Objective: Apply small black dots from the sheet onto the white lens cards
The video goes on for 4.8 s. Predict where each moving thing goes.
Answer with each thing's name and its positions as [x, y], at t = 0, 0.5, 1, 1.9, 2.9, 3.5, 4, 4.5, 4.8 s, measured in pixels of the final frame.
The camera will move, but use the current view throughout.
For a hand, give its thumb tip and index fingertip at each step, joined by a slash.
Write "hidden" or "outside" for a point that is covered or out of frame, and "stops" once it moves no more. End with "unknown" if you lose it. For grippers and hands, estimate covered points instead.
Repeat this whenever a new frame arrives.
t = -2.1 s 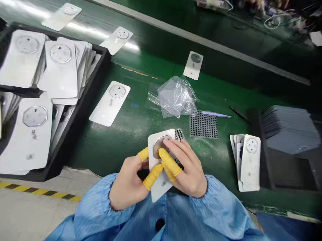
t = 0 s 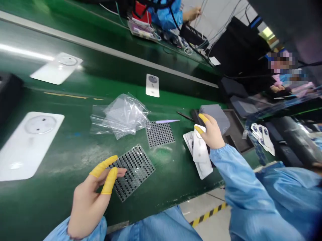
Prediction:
white lens card: [152, 85] [154, 84] [149, 82] [104, 197] [105, 196] [106, 196] [111, 194] [111, 193] [114, 194]
clear sheet of black dots: [131, 172] [131, 172] [131, 172] [122, 177] [133, 166] [123, 162] stops
left hand: [116, 175]/[116, 162] [108, 166]/[105, 156] [99, 169]/[95, 154] [118, 181]/[118, 178] unknown
right hand: [194, 124]/[197, 113] [147, 87]/[161, 81] [152, 81]/[153, 90] [121, 200]/[114, 185] [128, 172]/[121, 168] [123, 175]/[111, 176] [123, 197]/[110, 187] [118, 201]/[109, 187] [125, 195]/[111, 179]

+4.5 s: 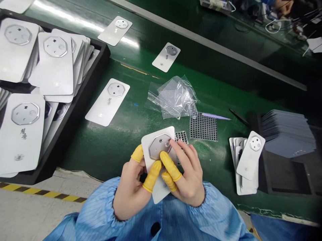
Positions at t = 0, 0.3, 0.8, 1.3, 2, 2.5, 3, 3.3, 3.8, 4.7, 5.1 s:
white lens card: [161, 164] [162, 166] [163, 169] [165, 168] [158, 168] [155, 164] [152, 162] [150, 163] [127, 161] [152, 167] [134, 157]
clear sheet of black dots: [180, 141] [180, 141] [180, 141] [180, 141] [180, 141] [180, 141] [180, 141] [180, 141] [173, 145] [172, 153] [167, 153]
left hand: [162, 168]/[159, 143] [166, 163]/[161, 139] [165, 166]/[161, 142] [163, 162]/[157, 137] [163, 160]/[161, 158] [161, 160]/[159, 155] [157, 157]/[156, 152] [156, 156]/[153, 154] [132, 147]/[134, 140] [157, 155]/[163, 150] [135, 151]/[117, 125]
right hand: [164, 174]/[159, 158] [168, 171]/[162, 153] [177, 176]/[170, 155] [176, 169]/[168, 153] [171, 163]/[178, 148] [167, 162]/[176, 145] [166, 158]/[171, 142] [162, 159]/[168, 143] [166, 158]/[162, 149] [165, 151]/[158, 146] [170, 146]/[166, 142]

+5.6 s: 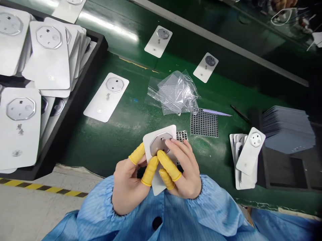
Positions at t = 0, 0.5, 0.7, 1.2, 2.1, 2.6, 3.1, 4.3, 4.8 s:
white lens card: [161, 159] [163, 163] [165, 163] [163, 163] [166, 166] [168, 171] [165, 164] [114, 120] [109, 108]
white lens card: [206, 68] [206, 68] [206, 68] [206, 68] [206, 68] [206, 68] [206, 68] [206, 68] [241, 78]
left hand: [156, 164]/[160, 148] [159, 164]/[166, 152] [161, 166]/[167, 154] [158, 162]/[161, 155] [164, 162]/[169, 152] [168, 159]/[171, 151] [167, 151]/[168, 148] [124, 101]/[115, 97] [122, 122]/[115, 107]
right hand: [167, 171]/[160, 161] [169, 168]/[162, 153] [171, 170]/[162, 157] [167, 168]/[160, 150] [171, 171]/[163, 153] [177, 154]/[187, 135] [174, 153]/[186, 135] [183, 141]/[183, 126] [234, 78]/[240, 79]

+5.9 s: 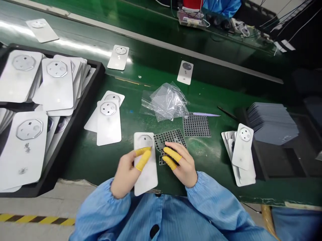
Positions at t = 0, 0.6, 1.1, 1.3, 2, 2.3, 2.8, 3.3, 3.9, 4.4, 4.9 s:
white lens card: [145, 163] [156, 163] [142, 155] [129, 157] [159, 160] [157, 161] [125, 148] [151, 159] [154, 158] [161, 161] [161, 160]
clear sheet of black dots: [170, 145] [171, 154] [166, 154] [162, 154] [173, 139] [173, 139] [164, 151] [166, 155] [169, 152] [171, 146] [173, 139]
left hand: [150, 153]/[149, 149] [164, 153]/[166, 153] [148, 151]/[149, 145] [133, 154]/[108, 132] [160, 167]/[157, 142] [158, 169]/[160, 153] [129, 153]/[124, 139] [158, 152]/[159, 151] [156, 154]/[156, 150] [160, 168]/[160, 147] [159, 170]/[160, 163]
right hand: [165, 159]/[163, 151] [167, 157]/[160, 151] [167, 149]/[162, 144] [169, 149]/[164, 145] [165, 167]/[159, 157] [164, 169]/[159, 152] [165, 161]/[163, 147] [167, 161]/[164, 152] [166, 148]/[162, 145] [165, 157]/[157, 150] [166, 166]/[157, 150]

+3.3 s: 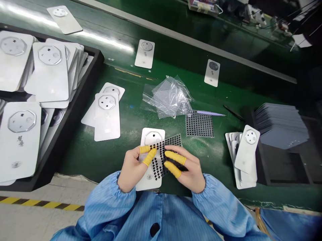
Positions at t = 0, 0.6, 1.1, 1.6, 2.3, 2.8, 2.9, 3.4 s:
white lens card: [150, 159] [153, 158] [160, 164] [160, 163] [162, 163] [169, 167] [170, 169] [187, 172]
clear sheet of black dots: [166, 155] [170, 152] [172, 146] [175, 139] stops
left hand: [158, 151]/[158, 150] [156, 153]/[156, 148] [160, 169]/[161, 148] [158, 171]/[160, 163] [160, 172]/[162, 160] [169, 156]/[166, 142] [167, 155]/[166, 145] [177, 164]/[167, 149]
right hand: [167, 161]/[164, 153] [166, 147]/[162, 144] [165, 159]/[157, 152] [166, 168]/[157, 152] [166, 171]/[160, 152] [171, 153]/[181, 130] [168, 156]/[176, 133] [170, 163]/[183, 138]

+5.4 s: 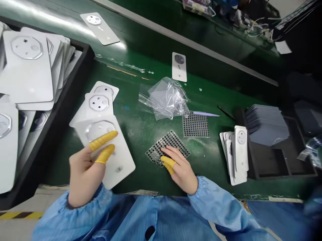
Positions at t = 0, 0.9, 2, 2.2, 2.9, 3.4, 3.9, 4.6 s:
white lens card: hidden [149, 173] [148, 173] [148, 172] [151, 168] [113, 149] [146, 168] [146, 168]
clear sheet of black dots: [168, 150] [168, 149] [163, 148] [166, 140] [166, 140] [164, 147] stops
right hand: [166, 164]/[159, 156] [168, 161]/[162, 158] [164, 154]/[161, 150] [166, 166]/[154, 163] [162, 175]/[156, 164] [164, 161]/[165, 145] [171, 163]/[168, 153] [162, 151]/[160, 152]

